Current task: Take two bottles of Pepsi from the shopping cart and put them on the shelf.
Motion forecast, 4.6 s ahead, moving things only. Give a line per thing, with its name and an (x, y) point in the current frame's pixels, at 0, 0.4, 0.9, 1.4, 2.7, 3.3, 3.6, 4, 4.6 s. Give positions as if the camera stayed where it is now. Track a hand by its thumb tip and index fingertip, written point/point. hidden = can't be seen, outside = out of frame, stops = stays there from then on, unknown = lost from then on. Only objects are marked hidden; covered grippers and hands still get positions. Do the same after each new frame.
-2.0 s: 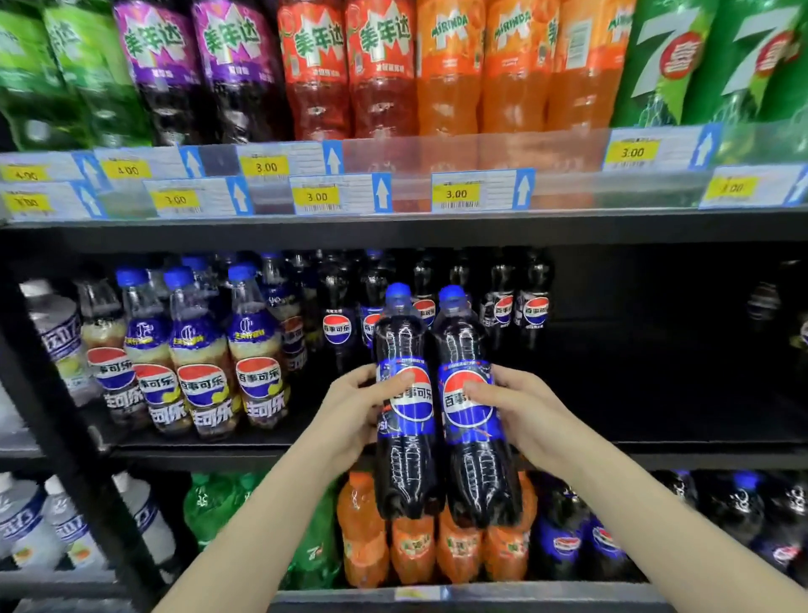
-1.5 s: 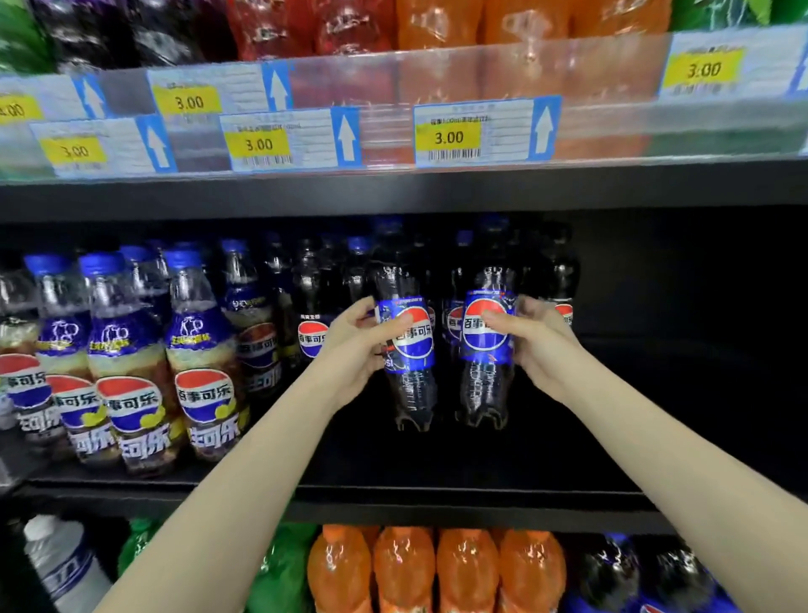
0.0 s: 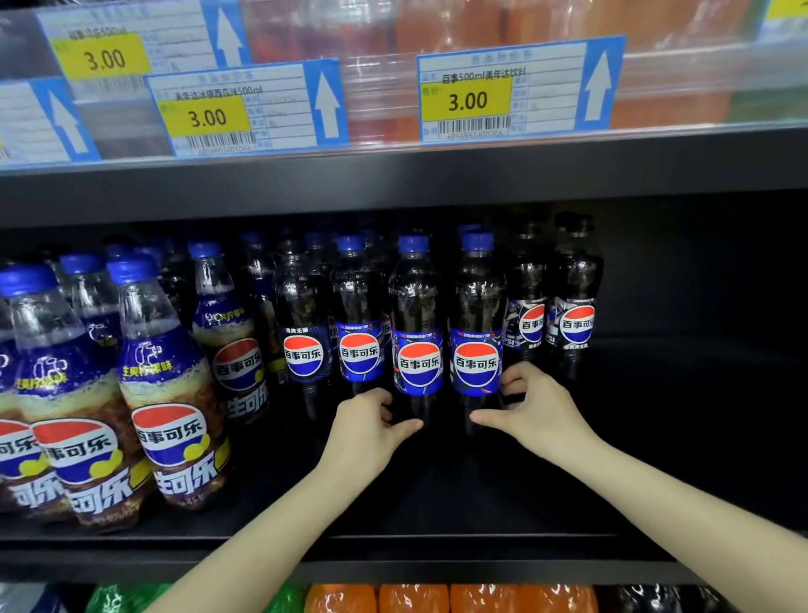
blue-capped Pepsi bottle: (417, 348) (417, 338) (416, 337) (399, 294) hidden hidden hidden hidden hidden
blue-capped Pepsi bottle: (476, 346) (473, 335) (473, 335) (469, 298) hidden hidden hidden hidden hidden
left hand: (420, 419)/(393, 401) (415, 403)/(396, 397) (415, 410)/(396, 399) (201, 381)/(195, 363) unknown
right hand: (469, 418)/(495, 384) (469, 401)/(485, 369) (474, 394)/(491, 365) (282, 357)/(298, 326) unknown

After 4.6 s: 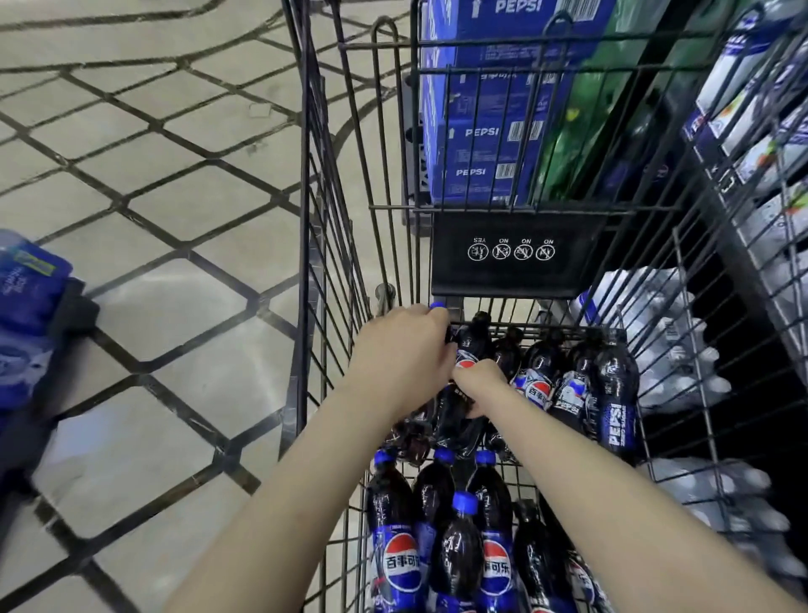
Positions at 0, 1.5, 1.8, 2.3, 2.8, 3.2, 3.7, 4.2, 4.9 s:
black-capped Pepsi bottle: (463, 370) (426, 365) (403, 360) (405, 345) (448, 399) hidden hidden hidden hidden
blue-capped Pepsi bottle: hidden hidden (445, 371) (449, 364) (544, 405) outside hidden hidden hidden
left hand: (454, 331)/(444, 314) (452, 339)/(416, 329) (431, 332)/(412, 323) (433, 316)/(407, 302) (518, 367)/(437, 327) unknown
right hand: (440, 370)/(465, 379) (474, 375)/(462, 355) (433, 353)/(447, 362) (442, 356)/(454, 355) (518, 390)/(545, 363) unknown

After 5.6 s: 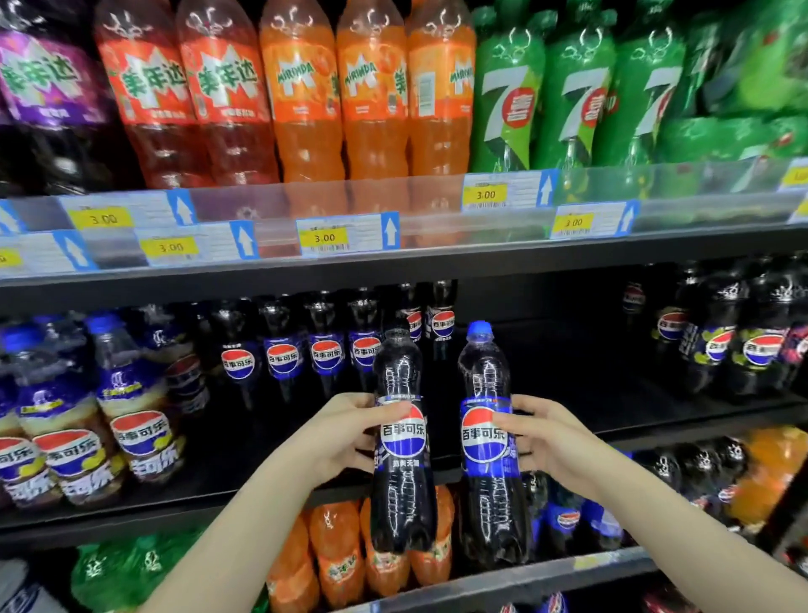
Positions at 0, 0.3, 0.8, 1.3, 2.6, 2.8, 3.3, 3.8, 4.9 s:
black-capped Pepsi bottle: (403, 437) (413, 402) (416, 351) (420, 353) (409, 337) (409, 337) (410, 337) (410, 337) hidden
blue-capped Pepsi bottle: (489, 440) (488, 393) (465, 350) (461, 350) (447, 332) (447, 332) (446, 332) (446, 332) hidden
left hand: (414, 410)/(411, 410) (419, 378)/(416, 379) (422, 344)/(417, 330) (426, 354)/(421, 330) (412, 376)/(398, 382) (411, 376)/(398, 383) (418, 389)/(396, 378) (239, 391)/(233, 368) unknown
right hand: (492, 423)/(480, 408) (493, 376)/(480, 366) (464, 351)/(465, 323) (463, 355)/(456, 326) (444, 372)/(457, 347) (444, 372)/(456, 347) (448, 372)/(454, 358) (276, 364)/(280, 340) unknown

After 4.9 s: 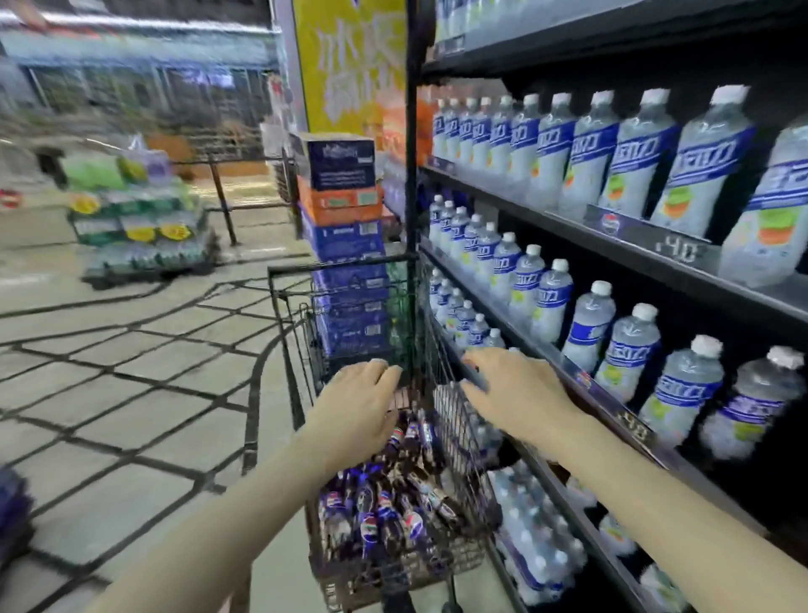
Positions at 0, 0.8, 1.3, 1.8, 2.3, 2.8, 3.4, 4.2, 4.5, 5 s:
blue-capped Pepsi bottle: (335, 518) (335, 518) (335, 518) (334, 514) (342, 451) (336, 421) (322, 453) (326, 464) (327, 456) (337, 392)
blue-capped Pepsi bottle: (367, 527) (367, 527) (367, 527) (367, 527) (367, 527) (367, 527) (359, 511) (360, 520) (363, 471) (379, 377)
left hand: (392, 424)/(390, 378) (325, 410)/(328, 386) (307, 438)/(312, 425) (305, 444)/(310, 434) (334, 430)/(322, 422) (342, 408)/(333, 406) (326, 442)/(318, 436) (329, 450)/(319, 445) (327, 444)/(321, 438) (342, 379)/(337, 374)
right hand: (453, 364)/(452, 341) (354, 399)/(356, 395) (330, 487)/(340, 485) (317, 510)/(338, 502) (330, 456)/(342, 448) (324, 429)/(335, 406) (341, 494)/(362, 490) (345, 508)/(362, 488) (347, 461)/(368, 439) (369, 368)/(380, 351)

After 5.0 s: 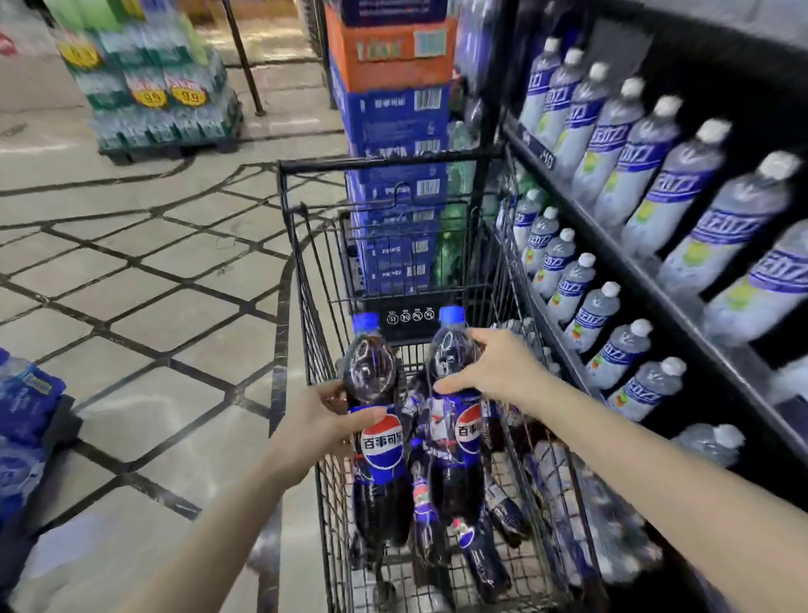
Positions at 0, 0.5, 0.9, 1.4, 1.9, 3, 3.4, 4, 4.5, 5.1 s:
blue-capped Pepsi bottle: (377, 435) (454, 596) hidden hidden hidden hidden hidden hidden hidden hidden
blue-capped Pepsi bottle: (456, 421) outside hidden hidden hidden hidden hidden hidden hidden hidden
left hand: (386, 411)/(377, 392) (478, 519)/(475, 468) outside unknown
right hand: (434, 387)/(451, 343) (632, 533)/(644, 435) unknown

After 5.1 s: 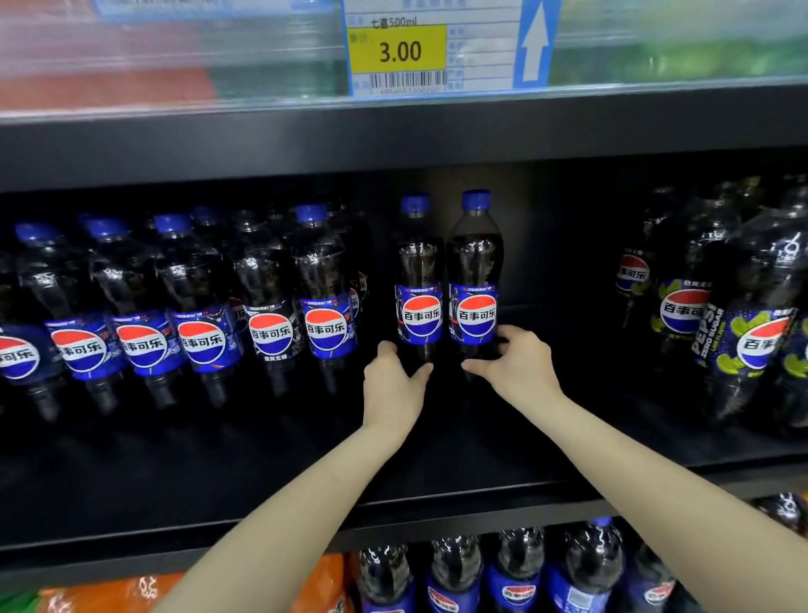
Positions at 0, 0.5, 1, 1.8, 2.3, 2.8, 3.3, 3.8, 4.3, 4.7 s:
blue-capped Pepsi bottle: (419, 298) (410, 274) (397, 268) (389, 273) (389, 273) (389, 273) hidden hidden hidden hidden
blue-capped Pepsi bottle: (475, 296) (454, 272) (437, 266) (427, 270) (427, 270) (427, 270) hidden hidden hidden hidden
left hand: (427, 362)/(398, 352) (418, 330)/(399, 331) (401, 324)/(390, 328) (428, 345)/(418, 345) (313, 361)/(312, 341) unknown
right hand: (466, 365)/(484, 336) (443, 333)/(463, 313) (429, 320)/(446, 309) (442, 330)/(447, 322) (325, 325)/(338, 322) unknown

